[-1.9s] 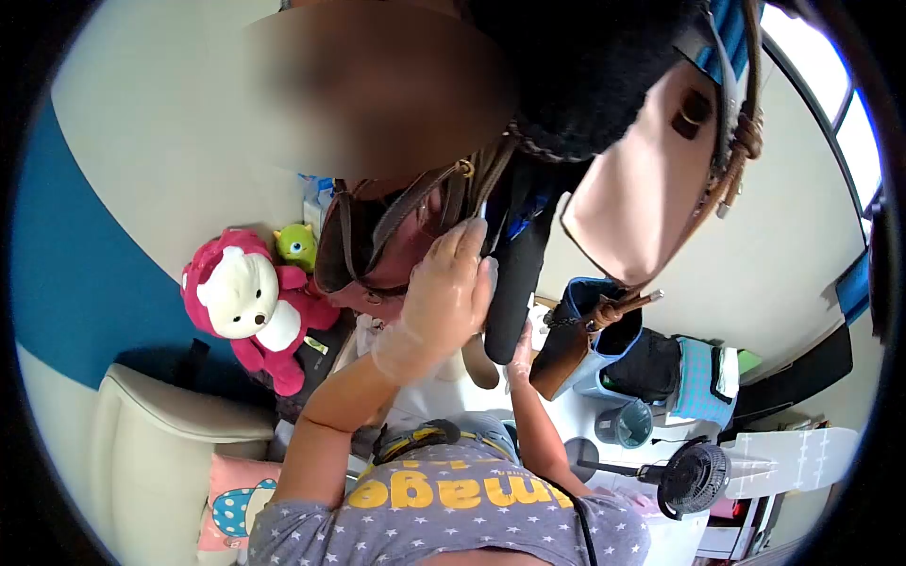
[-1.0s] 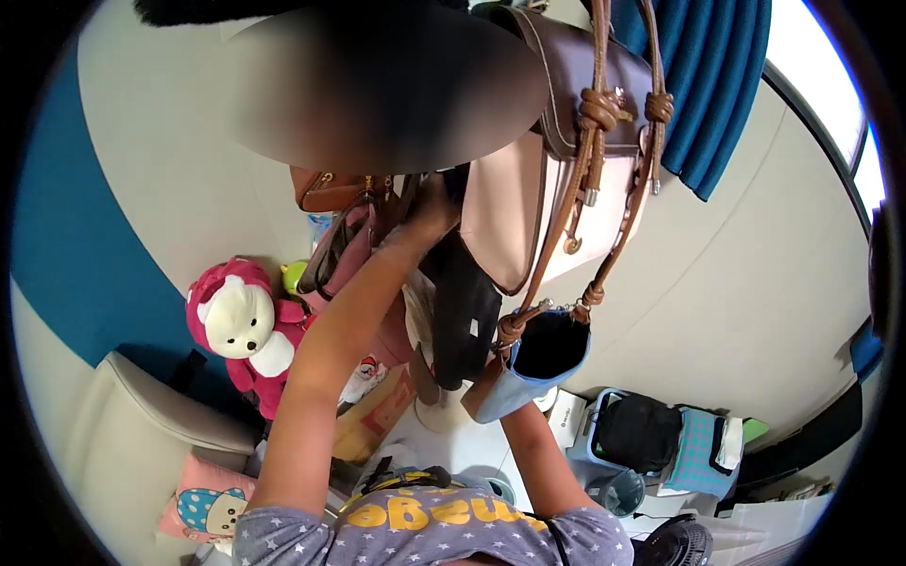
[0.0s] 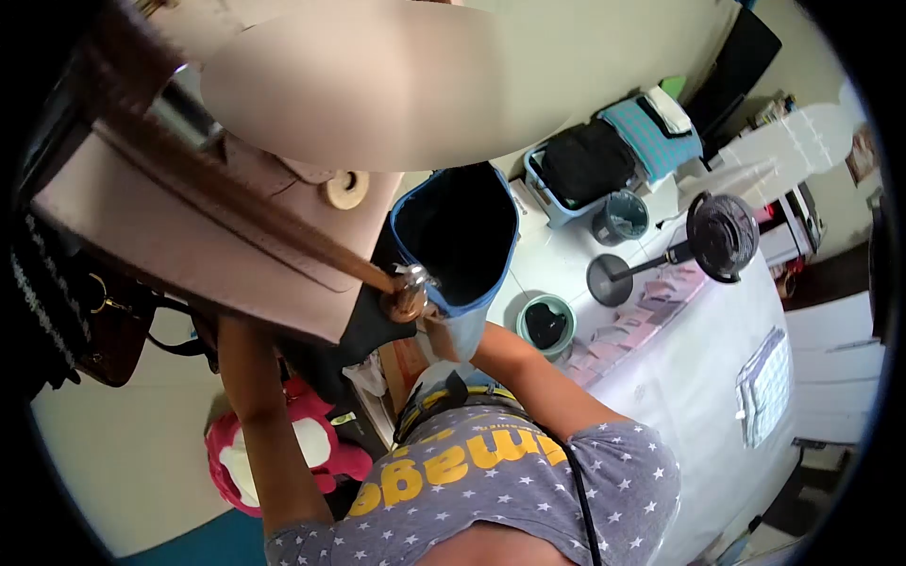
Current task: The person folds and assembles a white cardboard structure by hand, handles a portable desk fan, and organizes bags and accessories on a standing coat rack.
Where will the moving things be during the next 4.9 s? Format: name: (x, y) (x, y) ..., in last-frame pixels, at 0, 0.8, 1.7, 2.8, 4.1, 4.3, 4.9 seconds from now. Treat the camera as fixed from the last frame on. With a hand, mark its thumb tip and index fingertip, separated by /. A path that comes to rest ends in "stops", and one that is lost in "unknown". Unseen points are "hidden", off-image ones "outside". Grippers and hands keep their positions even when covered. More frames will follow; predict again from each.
black fabric bag: (340, 347) (340, 347) (340, 347) (340, 347) (340, 347) (710, 187) (716, 173)
white standing coat rack: hidden (470, 329) (568, 277) (544, 263) stops
right hand: (442, 243)/(444, 219) (554, 277)/(549, 266) (655, 220)/(646, 217) (656, 220)/(650, 220) (708, 203)/(760, 220) (699, 177)/(756, 193) (701, 174)/(740, 179)

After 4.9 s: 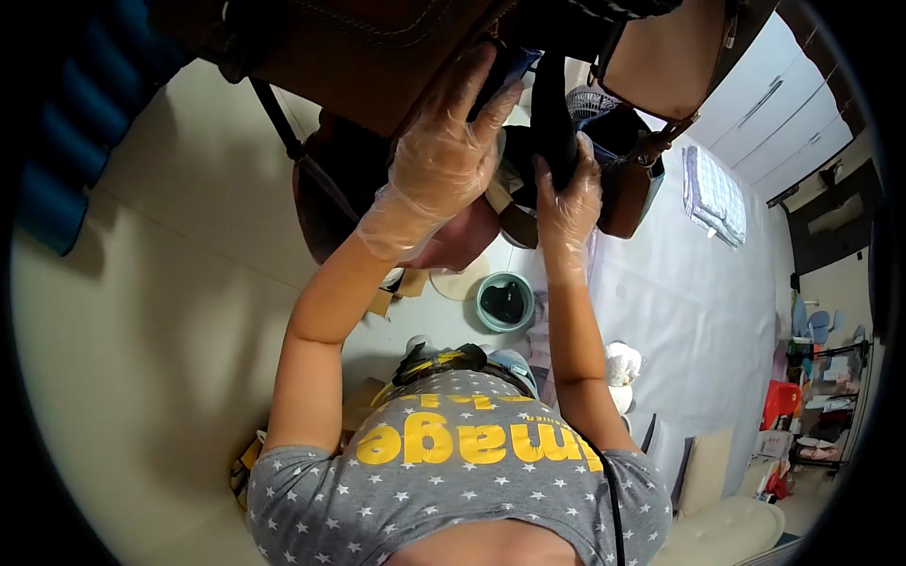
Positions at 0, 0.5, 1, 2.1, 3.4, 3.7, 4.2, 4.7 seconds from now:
blue and brown shoulder bag: (623, 173) (623, 173) (623, 173) (623, 173) (632, 149) (611, 122) outside hidden
pink backpack with brown flap: (665, 57) (665, 57) (665, 57) (665, 57) (665, 57) (665, 57) (665, 57) outside
black fabric bag: (555, 134) (554, 138) (555, 142) (532, 157) stops
left hand: (490, 129)/(527, 84) (499, 132)/(537, 86) (495, 157)/(533, 110) (560, 176)/(565, 134) (588, 8)/outside outside (526, 0)/outside (540, 1)/outside
right hand: (543, 160)/(585, 135) (544, 161)/(582, 137) (543, 167)/(585, 140) (631, 282)/(656, 274) unknown

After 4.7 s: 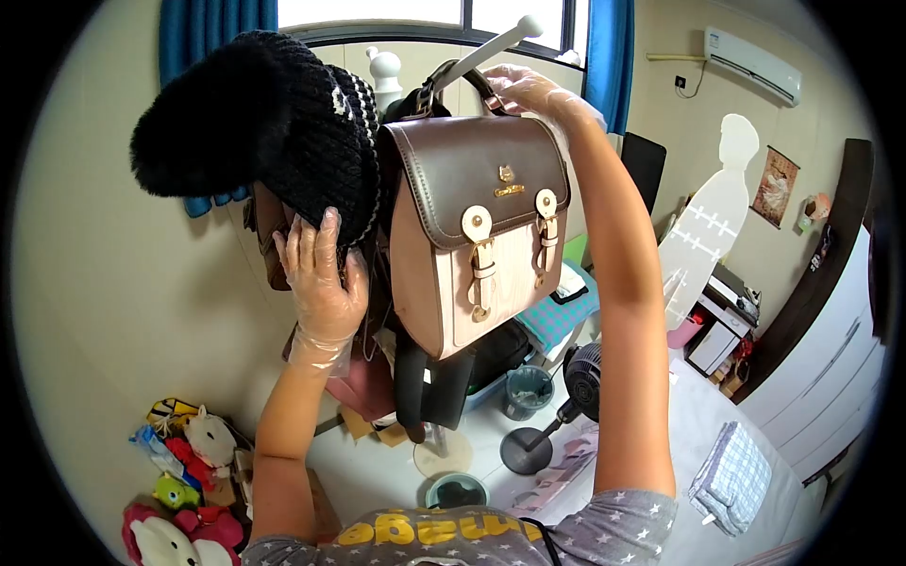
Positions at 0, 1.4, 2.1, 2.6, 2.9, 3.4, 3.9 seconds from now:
pink backpack with brown flap: (478, 229) (597, 169) (497, 147) (517, 164) (532, 182) (513, 210) (513, 210)
right hand: (485, 81)/(486, 85) (585, 52)/(576, 50) (500, 53)/(491, 66) (494, 100)/(488, 94) (498, 100)/(495, 98) (490, 115)/(504, 99) (484, 133)/(500, 115)

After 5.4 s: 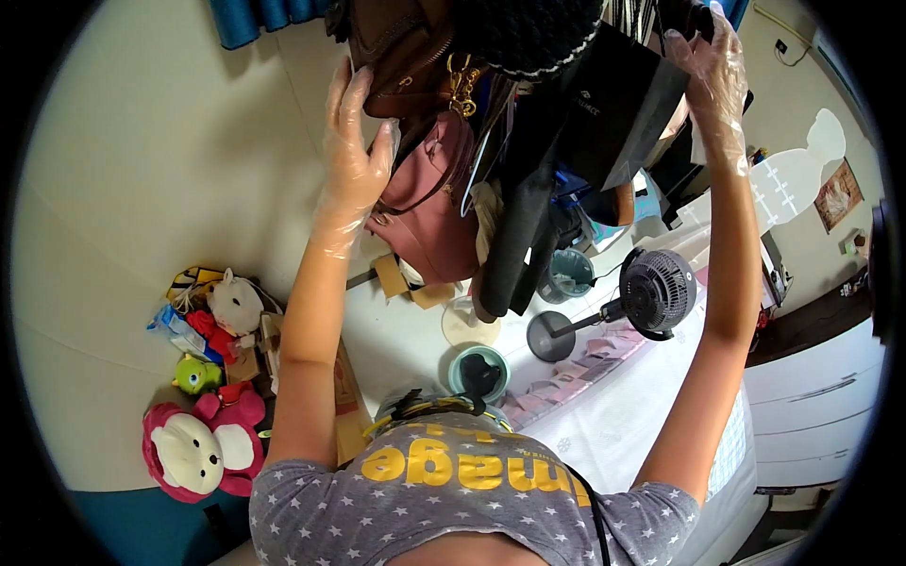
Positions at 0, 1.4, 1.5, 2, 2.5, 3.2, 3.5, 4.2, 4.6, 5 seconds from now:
brown leather handbag: (401, 50) (401, 50) (401, 50) (401, 50) (401, 50) (401, 50) (401, 50) (401, 50) (419, 7) (440, 12)
dusty pink tote bag: (428, 205) (393, 193) (392, 191) (416, 196) (434, 185) stops
left hand: (391, 119)/(366, 69) (320, 161)/(324, 147) (321, 164)/(322, 150) (353, 202)/(354, 198) (361, 174)/(330, 142) (440, 91)/(412, 18) (428, 96)/(410, 28) (404, 61)/(403, 24) outside outside
right hand: (691, 32)/(722, 4) (628, 121)/(675, 76) (628, 121)/(673, 74) (621, 121)/(675, 81) (623, 117)/(679, 87) (651, 172)/(677, 154) (612, 211)/(623, 194) (535, 155)/(579, 118) outside outside

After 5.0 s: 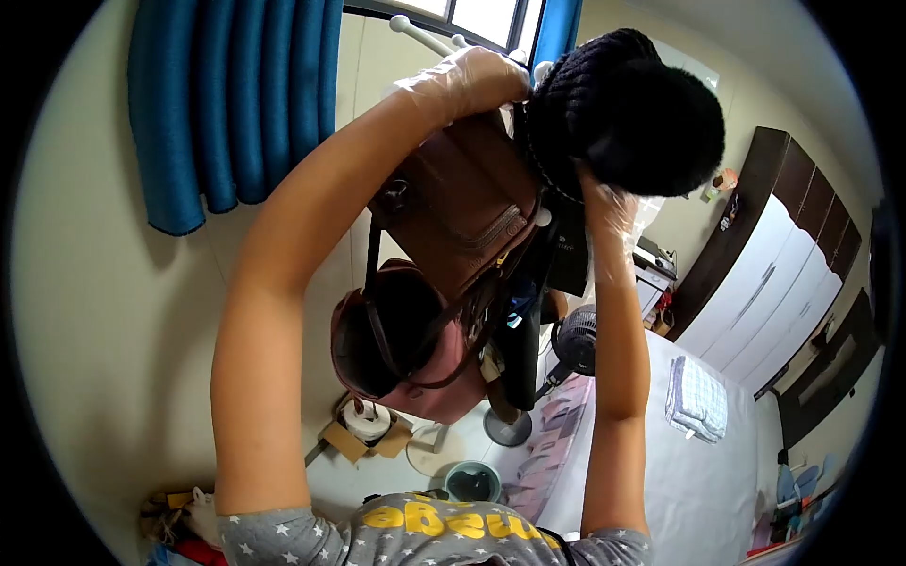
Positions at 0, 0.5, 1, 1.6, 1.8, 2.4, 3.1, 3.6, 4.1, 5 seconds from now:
brown leather handbag: (456, 198) (426, 123) (364, 109) (396, 115) (441, 107) (473, 114) (470, 140) (569, 142) stops
left hand: (504, 89)/(509, 88) (406, 1)/outside outside (386, 24)/(402, 20) (450, 24)/(457, 21) (490, 46)/(506, 39) (477, 55)/(479, 42) (464, 176)/(464, 138) (473, 171)/(478, 139) (453, 220)/(449, 170)
right hand: (578, 161)/(606, 142) (577, 153)/(599, 142) (588, 153)/(597, 140) (612, 153)/(618, 138) (612, 160)/(617, 147) (615, 166)/(624, 156) (618, 170)/(630, 160) (600, 169)/(625, 158) (608, 172)/(636, 156) (615, 189)/(640, 173)

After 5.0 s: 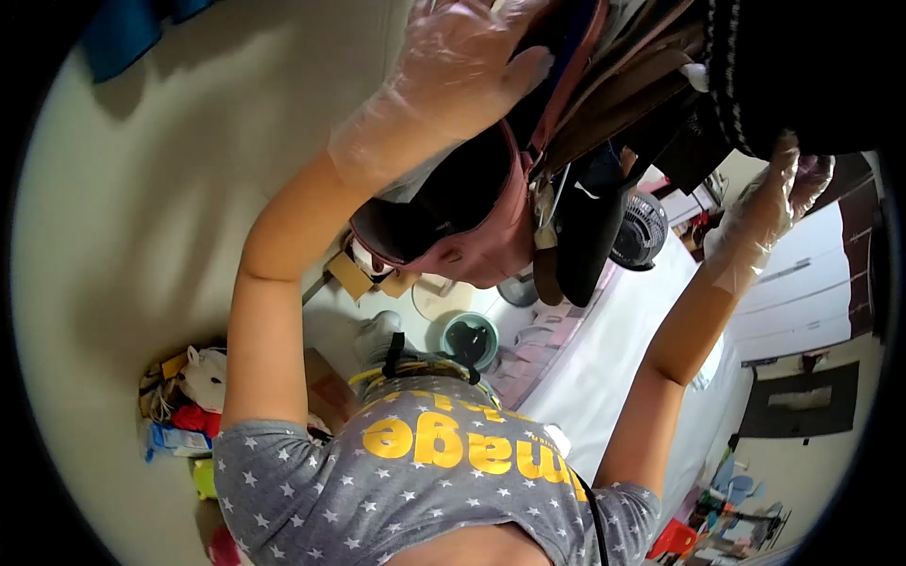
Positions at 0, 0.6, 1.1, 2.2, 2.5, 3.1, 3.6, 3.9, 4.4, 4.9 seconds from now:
dusty pink tote bag: (453, 215) (467, 172) (511, 179) (572, 200) (576, 198) (600, 221) stops
black fabric bag: (587, 241) (587, 241) (587, 241) (587, 241) (587, 241) (587, 241) (587, 241) (665, 260) (668, 273) (675, 289)
left hand: (531, 57)/outside (442, 189)/(428, 140) (443, 151)/(407, 120) (510, 180)/(501, 157) (503, 183)/(471, 153) (656, 288)/(675, 280) (709, 299)/(711, 259) (707, 277)/(706, 246) (707, 265)/(707, 253) (727, 265)/(727, 255)
right hand: (783, 134)/(813, 136) (653, 193)/(688, 177) (601, 275)/(628, 256) (623, 276)/(650, 262) (620, 297)/(640, 284) (653, 339)/(641, 340) (664, 337)/(691, 316) (660, 336)/(677, 318) (691, 300)/(700, 267) (702, 308)/(699, 285)

